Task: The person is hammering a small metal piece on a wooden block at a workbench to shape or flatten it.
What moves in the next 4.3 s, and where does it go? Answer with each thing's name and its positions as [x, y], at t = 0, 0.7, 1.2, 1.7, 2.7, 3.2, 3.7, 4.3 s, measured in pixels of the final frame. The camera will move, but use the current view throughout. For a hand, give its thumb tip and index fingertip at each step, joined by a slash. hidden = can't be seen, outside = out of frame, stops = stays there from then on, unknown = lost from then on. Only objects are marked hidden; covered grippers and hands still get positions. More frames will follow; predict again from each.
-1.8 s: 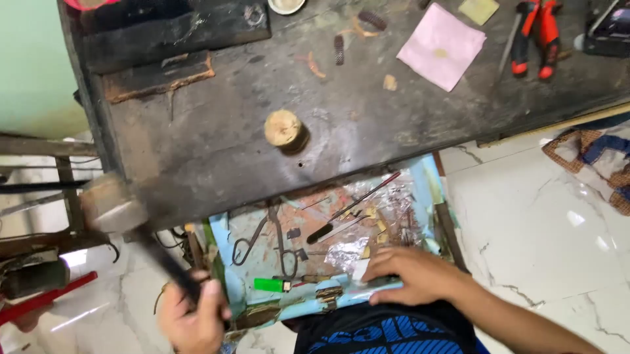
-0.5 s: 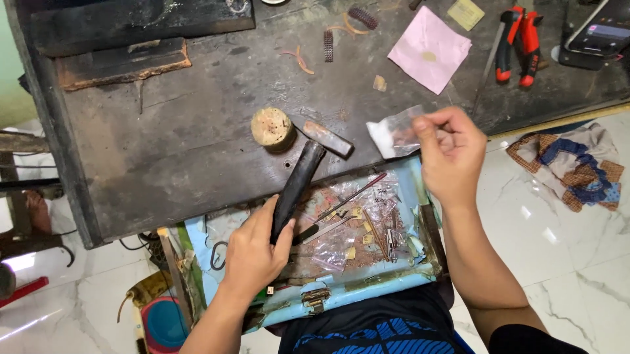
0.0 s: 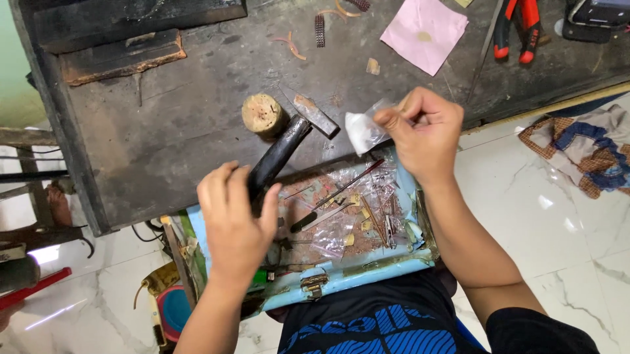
small clear plastic bag of white powder: [368, 128] [339, 132] [338, 133] [336, 134] [332, 133] stops
left hand: [277, 185]/[249, 170] [329, 148]/[321, 141] [330, 151]/[321, 148] [324, 151]/[315, 148] [318, 149]/[310, 148] stops
right hand: [368, 111]/[400, 130] [370, 113]/[374, 107] [386, 104]/[382, 104] [385, 106]/[382, 107] stops

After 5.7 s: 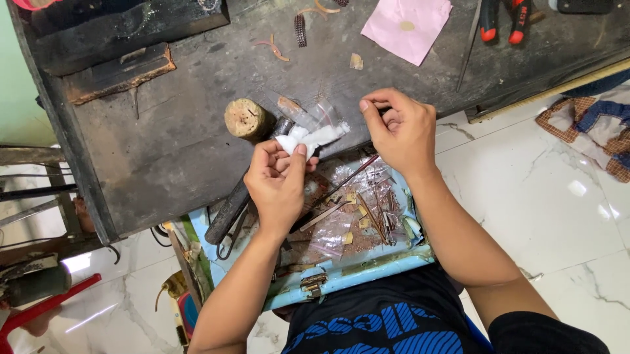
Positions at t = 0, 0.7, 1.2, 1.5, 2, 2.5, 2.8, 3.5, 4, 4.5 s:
small clear plastic bag of white powder: [314, 129] [314, 129] [313, 129] [313, 129] [280, 130] [307, 184] [319, 203] [316, 217] [323, 218] [324, 221]
left hand: [301, 148]/[293, 147] [300, 146]/[293, 146] [301, 147]/[293, 146] [301, 147]/[293, 146] [269, 154]/[275, 148] [312, 202]/[310, 182] [329, 217]/[323, 206] [303, 217]/[310, 214] [317, 218]/[321, 216] [319, 221]/[322, 217]
right hand: [370, 104]/[367, 105] [370, 105]/[367, 104] [369, 105]/[367, 104] [370, 105]/[367, 105] [373, 100]/[366, 99] [327, 197]/[328, 177] [335, 199]/[333, 192] [324, 217]/[322, 212] stops

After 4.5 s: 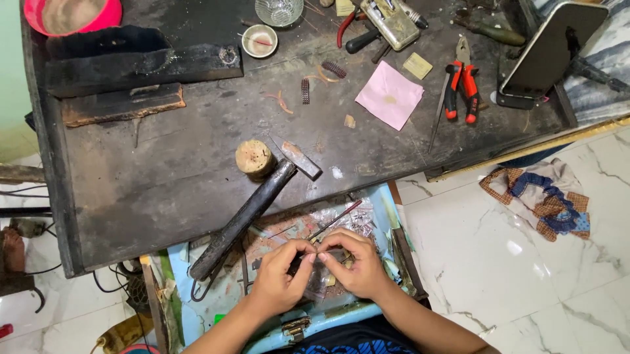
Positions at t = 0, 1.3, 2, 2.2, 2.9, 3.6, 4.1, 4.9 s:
hammer with black handle: [252, 209] [252, 209] [252, 209] [252, 209] [252, 209] [252, 209] [254, 209] [289, 207]
small clear plastic bag of white powder: [316, 259] outside outside outside outside [305, 23] [307, 40] [307, 40]
left hand: [313, 257]/[314, 254] [326, 272]/[324, 270] [323, 271]/[320, 270] [318, 265]/[314, 267] [320, 271]/[315, 271] [316, 270]/[309, 273] [254, 231]/[234, 212] [280, 232]/[294, 216]
right hand: [319, 253]/[319, 252] outside [448, 19]/[452, 17] outside outside [319, 0]/outside [373, 185]/[370, 176] [350, 213]/[352, 184]

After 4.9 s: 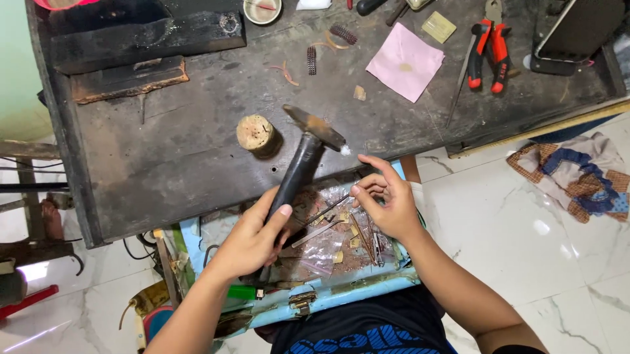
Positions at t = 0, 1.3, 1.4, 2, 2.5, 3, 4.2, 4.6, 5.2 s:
hammer with black handle: [294, 182] [309, 189] [310, 187] [311, 185] [311, 186] [306, 189] [306, 188] [306, 185] [307, 183]
left hand: [283, 207]/[298, 191] [302, 226]/[301, 181] [302, 226]/[302, 181] [304, 224]/[303, 179] [305, 222]/[308, 180] [299, 227]/[297, 184] [297, 224]/[300, 182] [303, 210]/[299, 190] [308, 204]/[300, 181]
right hand: [356, 189]/[360, 159] [395, 143]/[386, 148] stops

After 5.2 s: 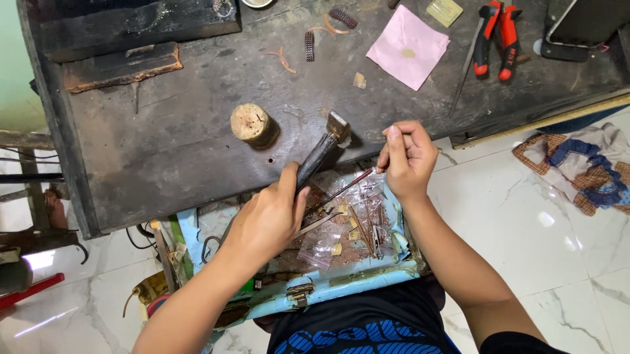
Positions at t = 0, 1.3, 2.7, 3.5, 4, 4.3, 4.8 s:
left hand: [305, 195]/[298, 171] [302, 198]/[294, 183] [302, 200]/[296, 187] [305, 202]/[296, 187] [304, 201]/[297, 189] [309, 206]/[301, 188] [311, 200]/[300, 184]

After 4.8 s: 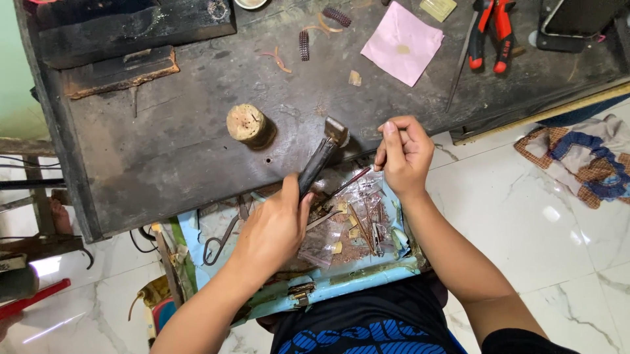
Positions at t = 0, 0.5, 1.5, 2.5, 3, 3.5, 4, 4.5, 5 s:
hammer with black handle: [307, 178] [313, 175] [312, 175] [311, 173] [313, 173] [316, 179] [319, 175] [320, 177] [312, 182]
left hand: [308, 201]/[296, 185] [312, 199]/[302, 184] [311, 196]/[303, 180] [310, 196]/[303, 178] [311, 196]/[304, 181] [313, 201]/[306, 182] [317, 196]/[309, 179] [320, 200]/[311, 179] [312, 204]/[303, 184]

